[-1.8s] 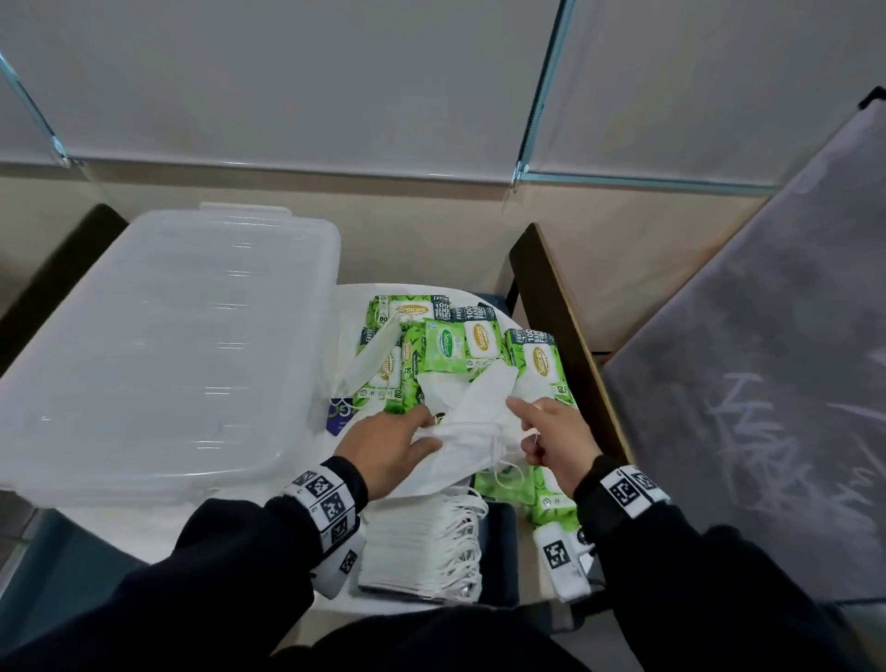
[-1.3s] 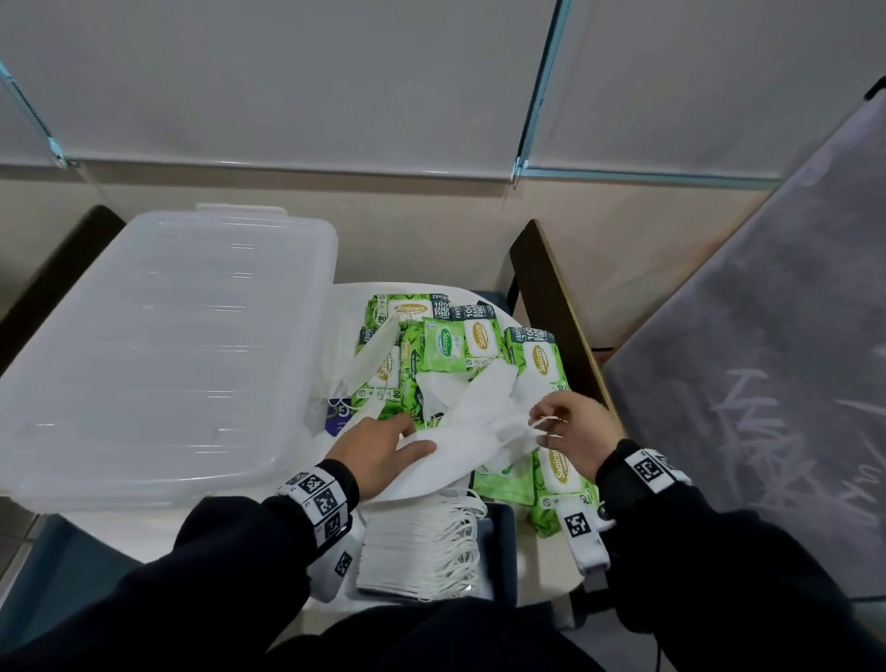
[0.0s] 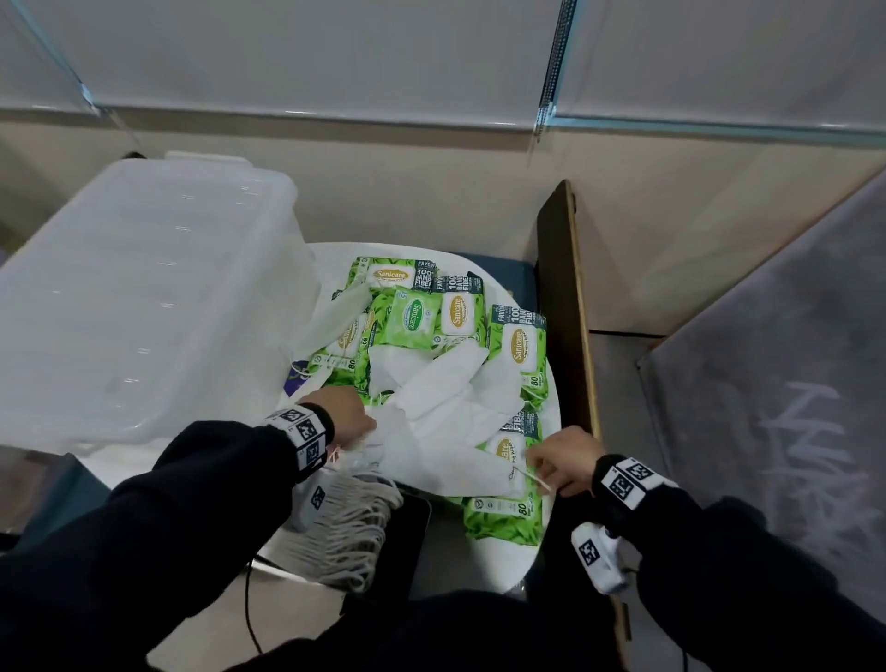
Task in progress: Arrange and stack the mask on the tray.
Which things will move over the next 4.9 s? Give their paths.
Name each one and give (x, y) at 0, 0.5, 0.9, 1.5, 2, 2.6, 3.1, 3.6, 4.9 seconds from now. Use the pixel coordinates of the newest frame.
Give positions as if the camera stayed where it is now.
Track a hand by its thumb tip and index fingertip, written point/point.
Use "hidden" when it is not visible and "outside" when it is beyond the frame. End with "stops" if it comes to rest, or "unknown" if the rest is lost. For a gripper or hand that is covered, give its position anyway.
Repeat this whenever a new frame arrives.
white folded face mask: (482, 405) (482, 405) (451, 391) (498, 383) (479, 355) (480, 368) (517, 369) (477, 367) (459, 430)
white folded face mask: hidden hidden (376, 399) (353, 326) (394, 304) (469, 362) (412, 318) (463, 357) (461, 426)
left hand: (368, 421)/(347, 437) (405, 433)/(387, 388) (368, 412)/(361, 381) (309, 344)/(307, 340) (361, 339)/(340, 346) (449, 424)/(438, 378) (415, 344)/(411, 343) (481, 379)/(467, 379) (339, 390)/(331, 375)
right hand: (530, 458)/(535, 469) (481, 416)/(491, 420) (456, 416)/(466, 415) (501, 391)/(511, 398) (472, 374)/(475, 348) (466, 379)/(455, 362) (496, 384)/(497, 368) (477, 388)/(474, 360) (555, 438)/(576, 441)

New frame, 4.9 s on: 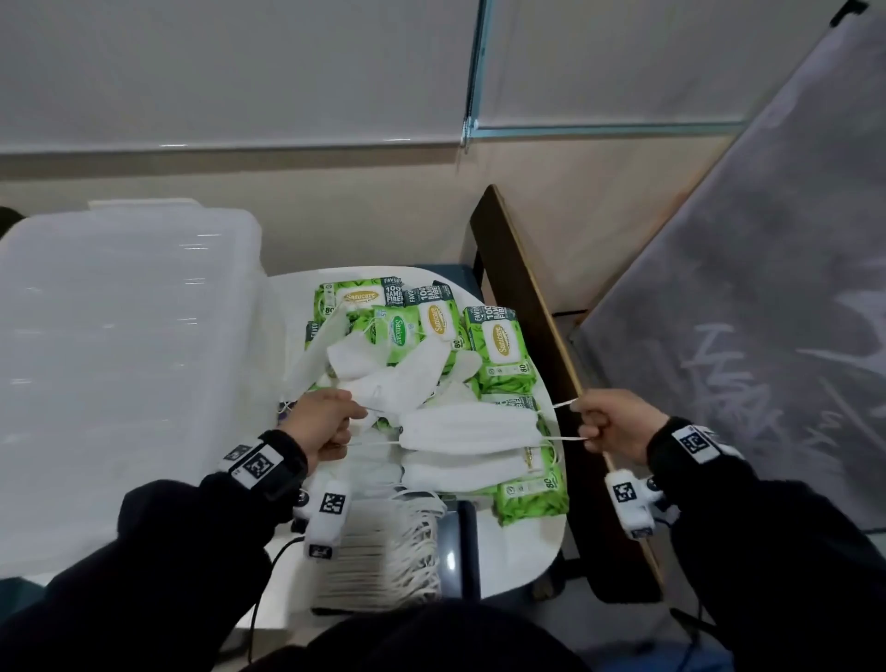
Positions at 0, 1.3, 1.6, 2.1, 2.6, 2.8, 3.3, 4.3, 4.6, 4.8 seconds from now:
white folded face mask: (471, 425) (459, 472) stops
white folded face mask: (413, 377) (413, 377) (424, 364) (433, 325) (465, 368) (467, 378) (477, 396) (497, 373) (492, 387) (488, 394)
white folded face mask: (317, 352) (317, 352) (317, 352) (317, 352) (317, 352) (327, 326) (424, 348) (468, 374) (462, 347) (496, 386)
left hand: (360, 417)/(350, 404) (415, 388)/(414, 346) (407, 368)/(405, 348) (423, 345)/(419, 344) (316, 339)/(313, 312) (310, 358)/(309, 335) (387, 343)/(385, 343) (450, 371)/(449, 369) (435, 350)/(443, 348) (489, 376)/(482, 382)
right hand: (571, 411)/(592, 408) (468, 371)/(477, 381) (474, 390)/(476, 389) (467, 331)/(457, 369) (455, 370)/(455, 371) (454, 380)/(455, 383) (471, 394)/(467, 394) (498, 387)/(490, 380) (507, 387)/(502, 382) (505, 393)/(492, 384)

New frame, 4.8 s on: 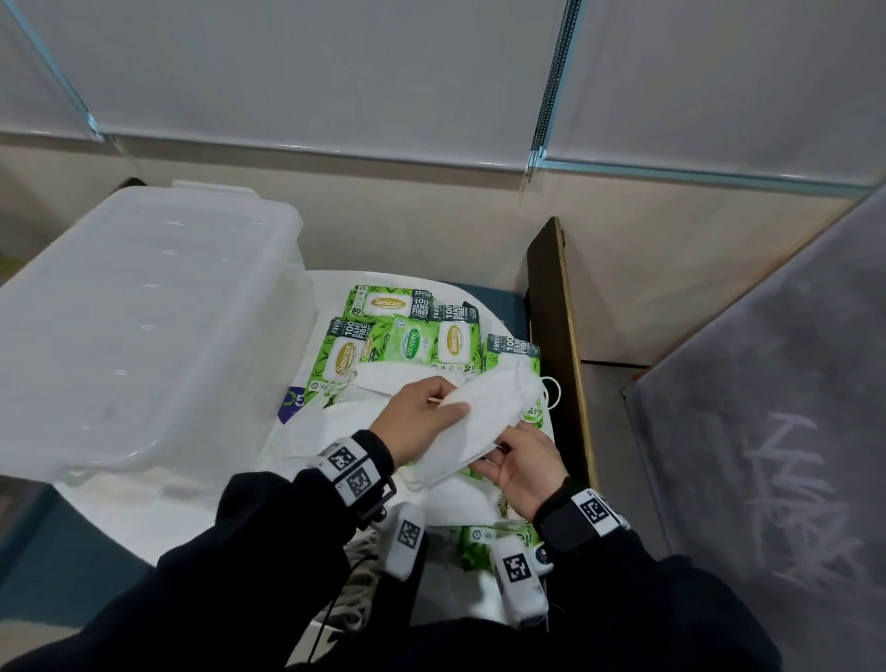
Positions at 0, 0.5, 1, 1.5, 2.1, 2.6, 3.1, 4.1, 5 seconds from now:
white folded face mask: (478, 427) (446, 440) (460, 437) (447, 433) (431, 495) hidden hidden hidden hidden
white folded face mask: (473, 418) (447, 435) (460, 431) (447, 429) (432, 490) (438, 490) (452, 478) (445, 476) (445, 476)
white folded face mask: (399, 377) (399, 377) (399, 377) (399, 377) (399, 377) (399, 377) (399, 377) (414, 380) (441, 393)
white folded face mask: (325, 427) (325, 427) (325, 427) (325, 427) (325, 427) (325, 427) (325, 427) (325, 427) (318, 407)
left hand: (466, 407)/(458, 411) (441, 420)/(444, 415) (447, 421)/(435, 424) (370, 403)/(339, 399) (345, 472)/(334, 468) (409, 506)/(410, 455) (425, 513)/(428, 460) (380, 391)/(391, 365) (324, 425)/(331, 395)
right hand: (485, 429)/(477, 417) (547, 390)/(544, 399) (512, 423)/(509, 429) (565, 440)/(564, 446) (517, 495)/(528, 488) (455, 527)/(461, 453) (476, 503)/(481, 464) (454, 460)/(460, 447) (443, 401)/(449, 398)

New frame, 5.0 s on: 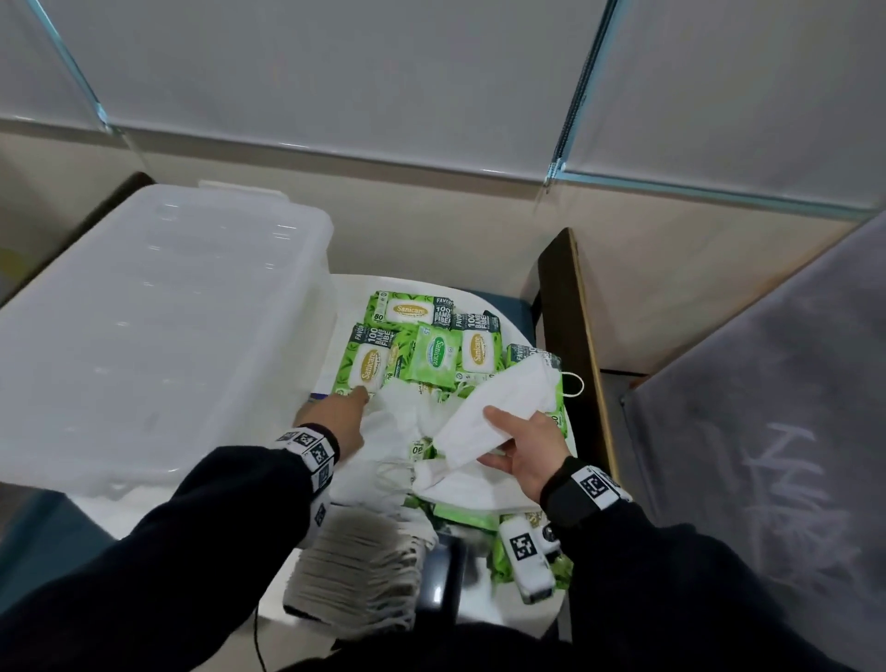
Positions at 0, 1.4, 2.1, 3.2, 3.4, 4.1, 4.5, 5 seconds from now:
white folded face mask: (496, 409) (516, 405) (510, 398) (461, 398) (464, 411) (490, 433) (535, 412) (523, 443)
white folded face mask: (381, 423) (462, 373) (513, 391) (465, 392) (468, 406) (493, 430) (536, 419) (520, 438)
left hand: (355, 435)/(361, 403) (452, 346)/(451, 334) (497, 409)/(477, 409) (391, 362)/(389, 364) (377, 372)/(379, 370) (409, 428)/(399, 433) (459, 372)/(451, 337) (539, 429)/(537, 388)
right hand: (483, 414)/(487, 410) (496, 412)/(499, 397) (517, 419)/(510, 402) (539, 409)/(547, 415) (562, 418)/(560, 428) (576, 405)/(602, 416) (541, 391)/(564, 390) (566, 374)/(587, 378)

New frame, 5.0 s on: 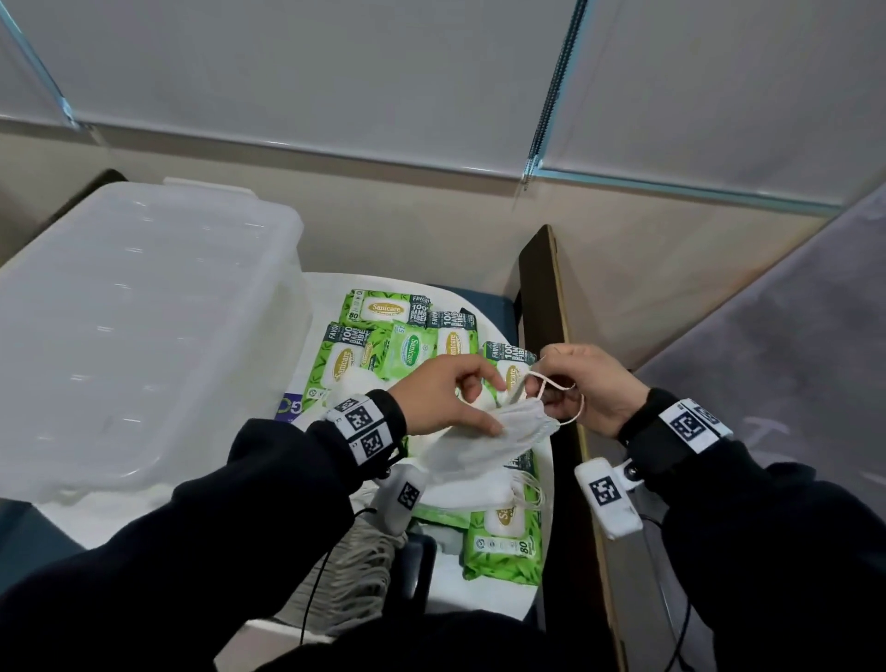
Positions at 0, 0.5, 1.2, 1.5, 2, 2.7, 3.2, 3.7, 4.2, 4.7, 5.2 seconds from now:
white folded face mask: (487, 441) (497, 468) (477, 481) (504, 485) (525, 511) (495, 449) (473, 440) (463, 446) (445, 455) hidden hidden
white folded face mask: (482, 436) (479, 456) (459, 432) (460, 449) (470, 460) (416, 387) (466, 434) (464, 441) (445, 451) (447, 482) (452, 470)
left hand: (502, 427)/(502, 385) (507, 398)/(512, 395) (465, 435)/(476, 372) (457, 419)/(460, 395) (453, 476)/(458, 450) (409, 382)/(416, 370) (460, 425)/(452, 418) (418, 445)/(393, 443) (359, 429)/(340, 426) (387, 456)/(375, 438) (425, 492)/(423, 457)
right hand: (530, 372)/(548, 376) (519, 363)/(510, 378) (511, 408)/(529, 393) (510, 454)/(525, 406) (537, 473)/(531, 440) (525, 412)/(530, 412) (513, 400)/(499, 408) (523, 444)/(522, 439) (562, 444)/(566, 436) (528, 459)/(531, 458) (472, 493)/(484, 465)

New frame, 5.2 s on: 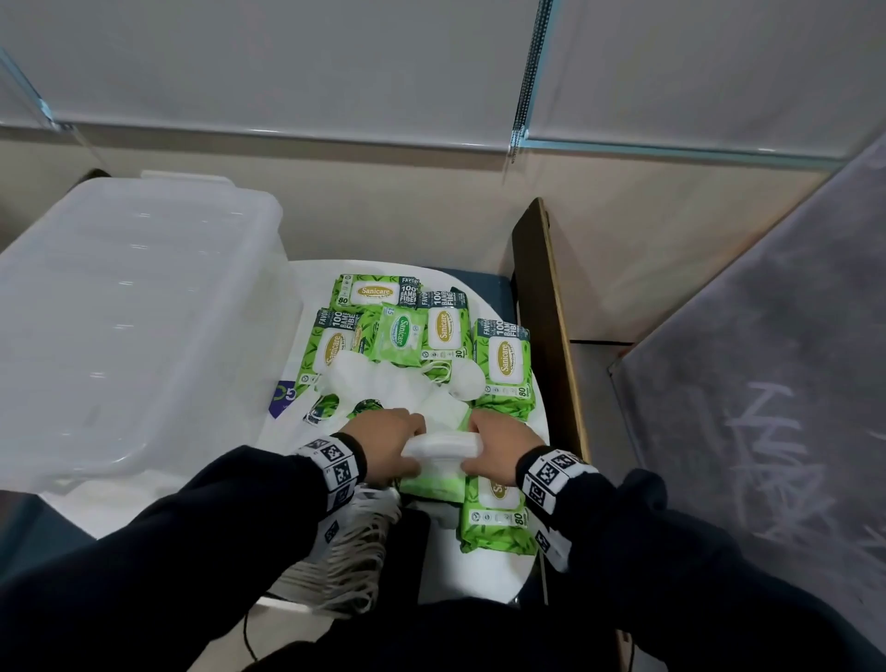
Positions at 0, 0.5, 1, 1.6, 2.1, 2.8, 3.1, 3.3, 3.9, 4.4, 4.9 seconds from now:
white folded face mask: (443, 446) (447, 453) (426, 453) stops
white folded face mask: (287, 430) (287, 430) (294, 409) (278, 376) (299, 455) (311, 471) (333, 450) (363, 445) (410, 433) (483, 432) (483, 363)
white folded face mask: hidden hidden (331, 450) (331, 450) (331, 450) (331, 450) (346, 445) (360, 436) (360, 356) (418, 380) (427, 394)
left hand: (418, 469)/(415, 435) (443, 476)/(425, 439) (312, 407)/(304, 395) (295, 384)/(307, 387) (226, 519)/(242, 490) (266, 507)/(255, 454) (260, 479)/(281, 434) (272, 432)/(291, 387) (270, 299)/(284, 302) (368, 371)/(358, 347) (399, 364)/(384, 338)
right hand: (465, 468)/(476, 440) (448, 477)/(460, 452) (460, 435)/(471, 429) (319, 439)/(337, 413) (344, 458)/(341, 453) (354, 475)/(348, 472) (375, 459)/(373, 449) (402, 455)/(398, 450) (425, 440)/(430, 426) (487, 415)/(483, 412) (462, 390)/(477, 366)

